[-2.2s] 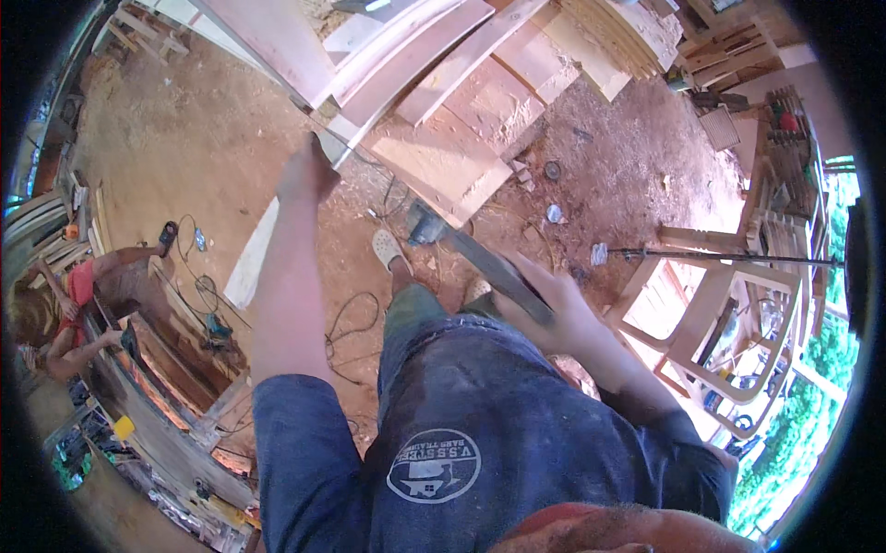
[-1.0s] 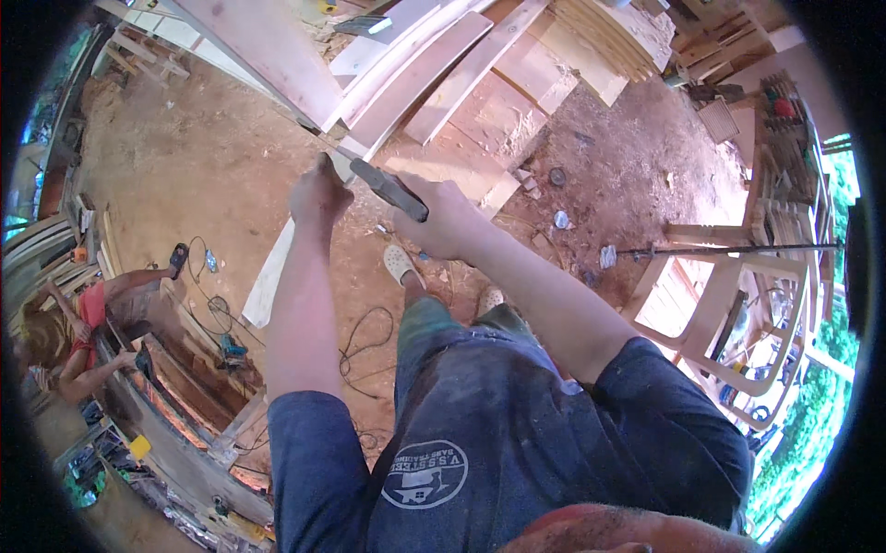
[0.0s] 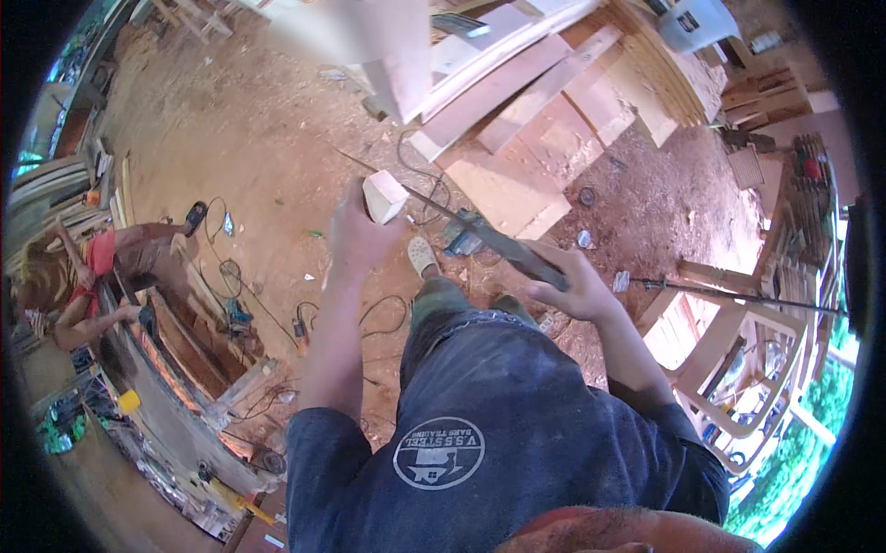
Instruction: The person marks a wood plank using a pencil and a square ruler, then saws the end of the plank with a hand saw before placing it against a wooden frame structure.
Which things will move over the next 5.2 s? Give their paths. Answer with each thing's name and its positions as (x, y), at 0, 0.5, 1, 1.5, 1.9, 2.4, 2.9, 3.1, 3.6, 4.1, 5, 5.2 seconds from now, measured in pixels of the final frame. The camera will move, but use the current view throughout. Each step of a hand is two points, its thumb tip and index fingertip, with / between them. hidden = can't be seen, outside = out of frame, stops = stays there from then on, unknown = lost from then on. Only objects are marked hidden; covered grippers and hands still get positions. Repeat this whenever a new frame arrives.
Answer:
hand saw: (468, 225) (547, 232) (494, 172) (518, 167) stops
short pale wood plank: (383, 198) (381, 234) (454, 278) (494, 317) (463, 388) (435, 342) outside outside outside outside outside outside
left hand: (400, 214)/(376, 189) (409, 244)/(381, 214) (496, 267)/(435, 241) (461, 348)/(396, 334) (401, 423)/(402, 411) (300, 437)/(314, 427) (500, 183)/(496, 199) (490, 184)/(485, 200) (509, 117)/(487, 118) unknown
right hand: (528, 287)/(526, 243) (619, 231)/(609, 221) (575, 123)/(578, 121) (555, 303)/(517, 268) (526, 361)/(488, 355) (519, 332)/(487, 309) (581, 16)/outside outside outside outside (541, 52)/(517, 15) (543, 52)/(516, 14)

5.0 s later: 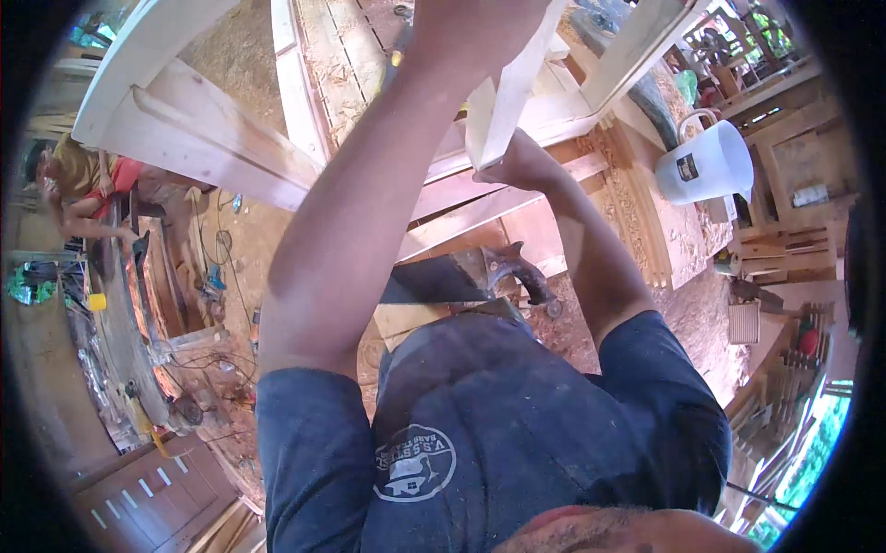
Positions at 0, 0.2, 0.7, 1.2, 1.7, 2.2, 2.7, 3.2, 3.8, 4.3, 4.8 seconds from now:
short pale wood plank: (508, 86) (511, 77) (503, 62) (522, 26) outside (510, 91) (577, 164) (429, 309) (224, 372) (212, 366) (347, 308)
left hand: outside outside outside outside outside outside (654, 44)/(655, 7) (342, 248)/(346, 231) (200, 371)/(201, 345) (155, 361)/(165, 343) (284, 318)/(289, 289)
right hand: (476, 175)/(469, 129) (478, 176)/(469, 128) (478, 182)/(466, 121) outside outside outside (608, 134)/(561, 93) (431, 301)/(435, 296) (258, 399)/(251, 351) (269, 389)/(269, 357) (340, 416)/(359, 322)

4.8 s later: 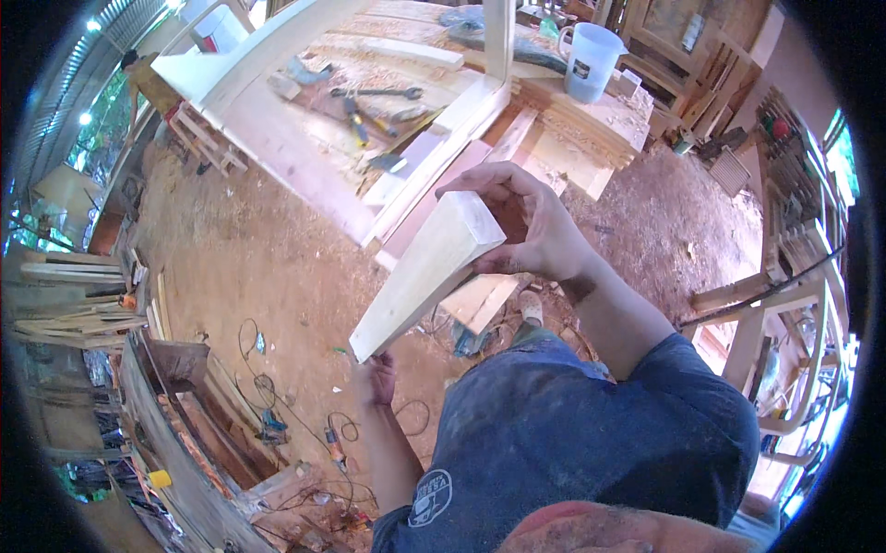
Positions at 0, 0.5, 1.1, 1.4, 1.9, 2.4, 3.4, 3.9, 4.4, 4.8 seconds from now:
short pale wood plank: (426, 270) (501, 118) (488, 91) (464, 39) (442, 63) (440, 59) (427, 21) (436, 28) (435, 12) (434, 8)
left hand: (367, 357)/(358, 335) (515, 238)/(481, 223) (492, 218)/(487, 206) (449, 180)/(428, 161) (461, 159)/(438, 136) (459, 151)/(440, 132) outside outside outside outside
right hand: (479, 268)/(455, 175) (497, 103)/(503, 80) (502, 64)/(477, 42) (448, 38)/(453, 18) (428, 36)/(434, 10) (425, 32)/(429, 3) (409, 50)/(418, 18) outside/(398, 1) outside outside

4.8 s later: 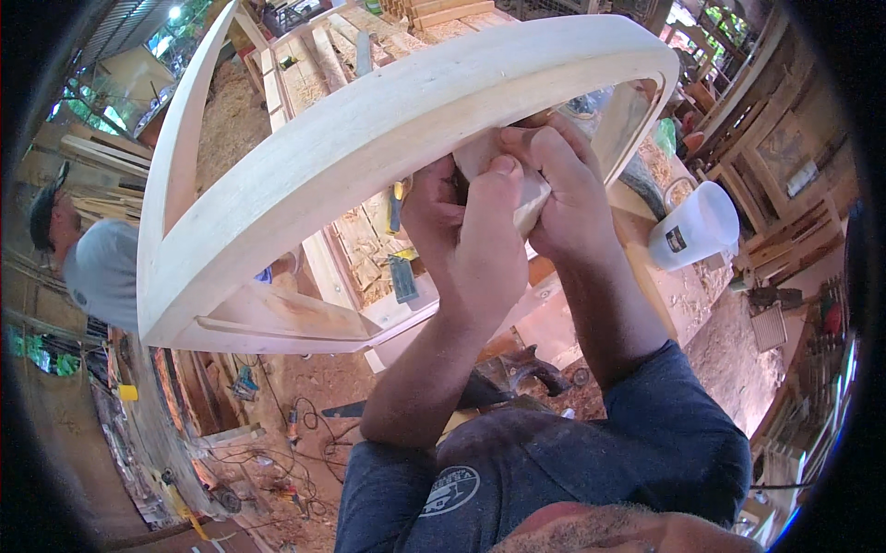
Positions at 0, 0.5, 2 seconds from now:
short pale wood plank: (515, 180) (500, 221) (369, 458)
left hand: (508, 166)/(493, 136) (467, 152)/(466, 124) (255, 455)/(268, 445)
right hand: (514, 142)/(485, 123) (496, 124)/(458, 119) (483, 466)/(453, 416)

